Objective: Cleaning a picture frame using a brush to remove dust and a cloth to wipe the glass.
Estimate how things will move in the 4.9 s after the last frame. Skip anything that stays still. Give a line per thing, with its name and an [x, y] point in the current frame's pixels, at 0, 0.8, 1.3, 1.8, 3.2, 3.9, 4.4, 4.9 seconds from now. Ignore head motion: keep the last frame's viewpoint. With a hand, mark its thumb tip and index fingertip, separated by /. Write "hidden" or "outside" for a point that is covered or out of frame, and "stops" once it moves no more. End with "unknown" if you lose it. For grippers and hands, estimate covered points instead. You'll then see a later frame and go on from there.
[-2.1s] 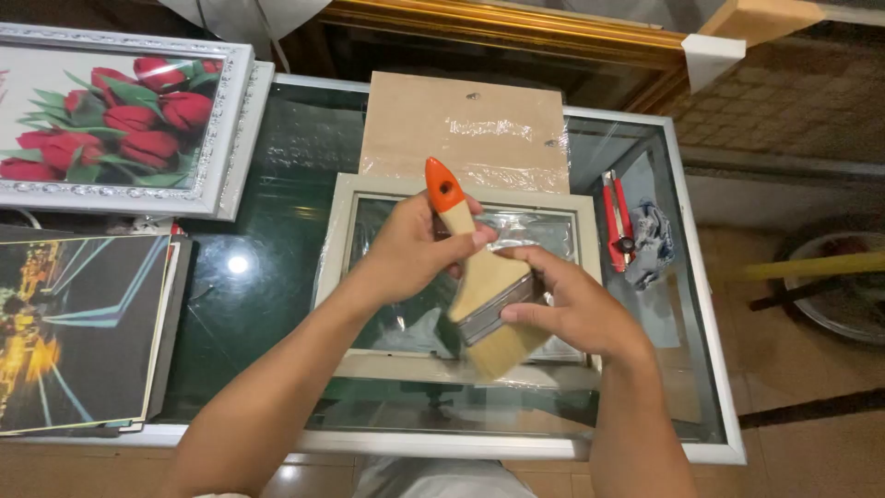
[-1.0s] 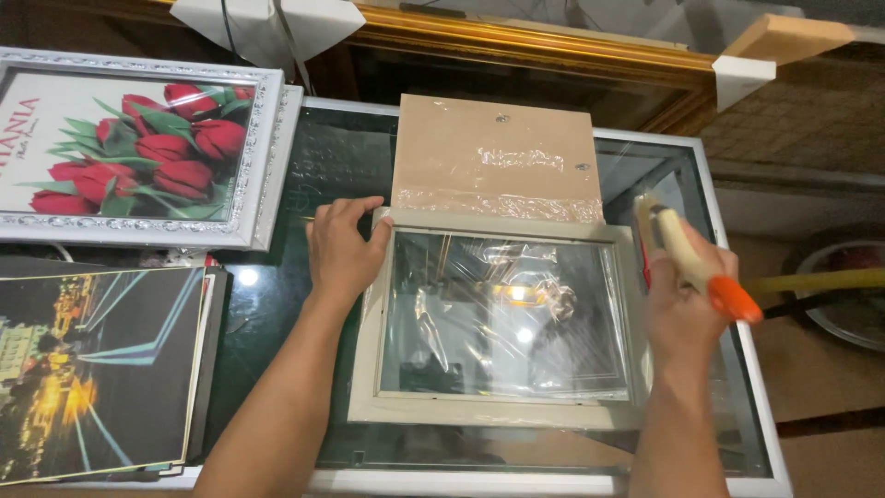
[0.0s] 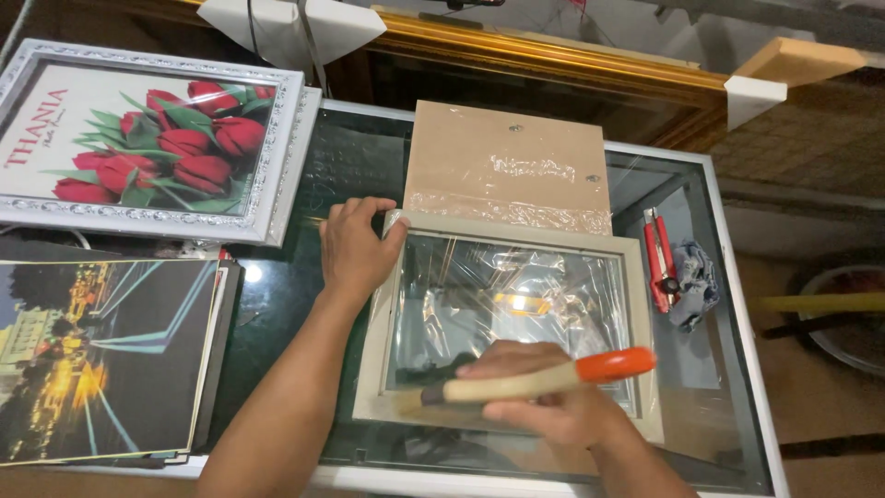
paint brush with orange-tipped wooden handle: [512, 385] [570, 369] [486, 342] [629, 307] [429, 441] [667, 324] [456, 401] [479, 353]
right hand: [485, 406]/[462, 376] [538, 376]/[538, 316] [459, 346]/[460, 292] [583, 288]/[607, 255] [429, 463]/[408, 436] [661, 336]/[646, 306] [449, 416]/[427, 387] [475, 357]/[458, 345]

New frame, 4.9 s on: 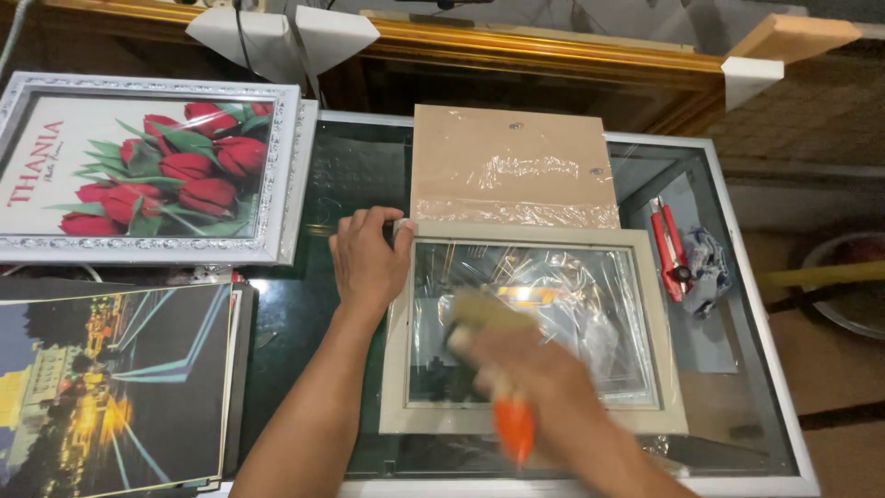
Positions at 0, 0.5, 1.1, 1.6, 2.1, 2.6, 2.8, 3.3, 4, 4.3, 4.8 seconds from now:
paint brush with orange-tipped wooden handle: [495, 357] [631, 234] [589, 410] [511, 441] [468, 434] [571, 285] [691, 252] [709, 239] [664, 310] [538, 337] [538, 328]
right hand: [492, 362]/[473, 350] [624, 235]/[623, 206] [595, 440]/[563, 422] [516, 466]/[495, 447] [467, 454]/[458, 442] [559, 285]/[562, 261] [680, 251]/[692, 222] [691, 243]/[704, 218] [660, 314]/[653, 286] [541, 347]/[525, 318] [531, 346]/[526, 308]

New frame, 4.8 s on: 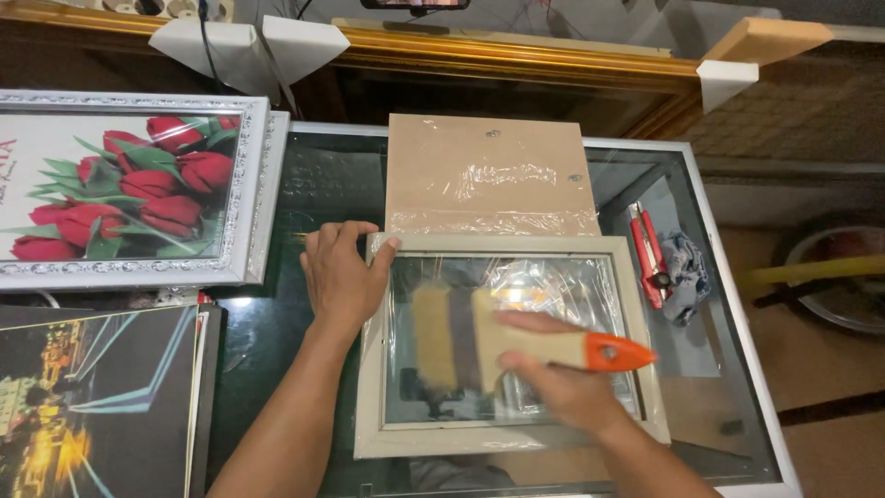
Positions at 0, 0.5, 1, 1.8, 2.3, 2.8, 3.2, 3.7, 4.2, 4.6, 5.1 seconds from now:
paint brush with orange-tipped wooden handle: [514, 343] [713, 265] [506, 418] [474, 423] [553, 325] [649, 296] [536, 353] [687, 278] [478, 413] [714, 270] [533, 366]
left hand: [392, 244]/[371, 233] [392, 243]/[373, 233] [390, 244]/[372, 235] [390, 244]/[372, 233] [391, 243]/[370, 234] [390, 245]/[370, 234] [388, 246]/[370, 235] [386, 242]/[367, 233] [385, 246]/[366, 235] [384, 245]/[365, 229] [515, 416]/[517, 363]
right hand: [508, 362]/[502, 323] [707, 252]/[717, 241] [507, 439]/[482, 407] [482, 438]/[457, 417] [541, 338]/[536, 303] [640, 293]/[636, 272] [525, 365]/[512, 337] [683, 272]/[675, 257] [484, 417]/[464, 405] [722, 259]/[727, 250] [535, 363]/[532, 312]

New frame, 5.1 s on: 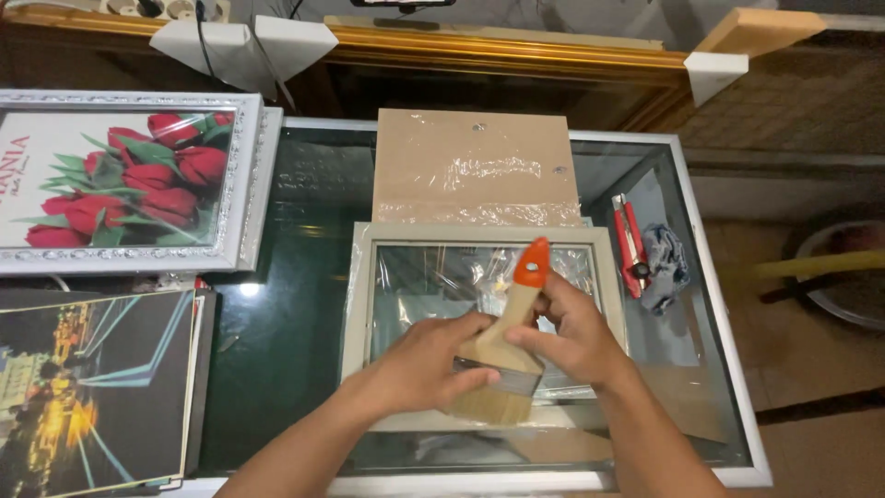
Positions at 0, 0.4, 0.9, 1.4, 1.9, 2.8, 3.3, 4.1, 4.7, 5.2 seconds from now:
paint brush with orange-tipped wooden handle: [509, 339] [452, 314] [443, 336] [481, 254] [495, 228] [504, 263] [552, 269] [556, 391] [466, 339] [420, 235]
left hand: [489, 385]/[494, 336] [450, 343]/[458, 314] [435, 362]/[459, 331] [489, 281]/[484, 262] [505, 257]/[493, 239] [531, 252]/[516, 253] [565, 286]/[564, 247] [543, 408]/[571, 384] [461, 341]/[478, 308] [437, 252]/[439, 229]
right hand: [511, 337]/[509, 289] [601, 243]/[604, 218] [589, 246]/[591, 225] [585, 250]/[585, 229] [592, 254]/[582, 230] [639, 223]/[616, 205] [653, 219]/[611, 203] [621, 230]/[609, 216] [592, 246]/[605, 216] outside/[665, 452]

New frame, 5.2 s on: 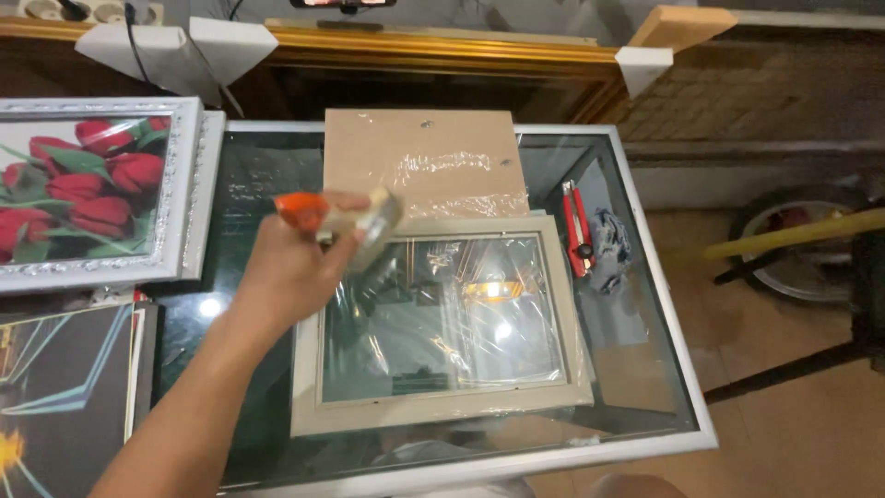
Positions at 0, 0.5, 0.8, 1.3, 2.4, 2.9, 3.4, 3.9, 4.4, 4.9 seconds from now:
paint brush with orange-tipped wooden handle: [346, 225] [402, 309] [295, 210] [500, 248] [461, 253] [457, 242] [388, 267] [530, 338] [418, 298] [355, 434]
left hand: [363, 241]/[366, 219] [398, 313]/[410, 294] [319, 226]/[322, 196] [501, 253]/[506, 234] [465, 260]/[467, 239] [476, 255]/[473, 224] [398, 266]/[393, 261] [522, 347]/[526, 320] [414, 307]/[405, 294] [307, 226]/[304, 221]
right hand: [542, 482]/[542, 402] [625, 436]/[639, 429] [569, 244]/[567, 243] [553, 225]/[534, 221] [553, 223]/[529, 217] [565, 225]/[533, 217] [563, 223]/[534, 214] [557, 226]/[534, 216] [434, 338]/[423, 295] [352, 428]/[349, 406]

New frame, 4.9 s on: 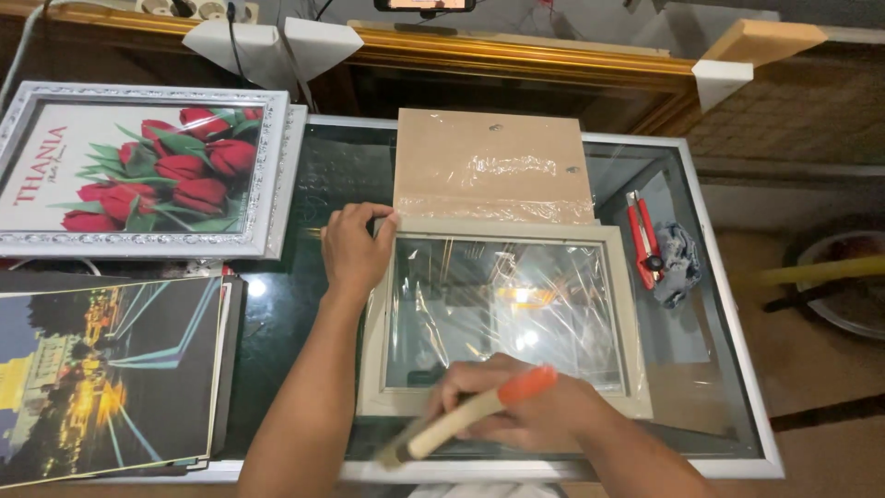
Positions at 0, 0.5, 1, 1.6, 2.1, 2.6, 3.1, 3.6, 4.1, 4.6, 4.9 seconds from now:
paint brush with orange-tipped wooden handle: [459, 419] [464, 324] [450, 283] [557, 340] [437, 373] [639, 230] [523, 337] [490, 333] [627, 230] [587, 286] [556, 278]
right hand: [459, 414]/[451, 393] [473, 332]/[459, 309] [447, 295]/[432, 276] [547, 357]/[530, 334] [449, 384]/[433, 351] [623, 242]/[630, 210] [524, 352]/[498, 318] [489, 343]/[472, 311] [609, 245]/[611, 219] [563, 298]/[560, 266] [550, 294]/[539, 270]

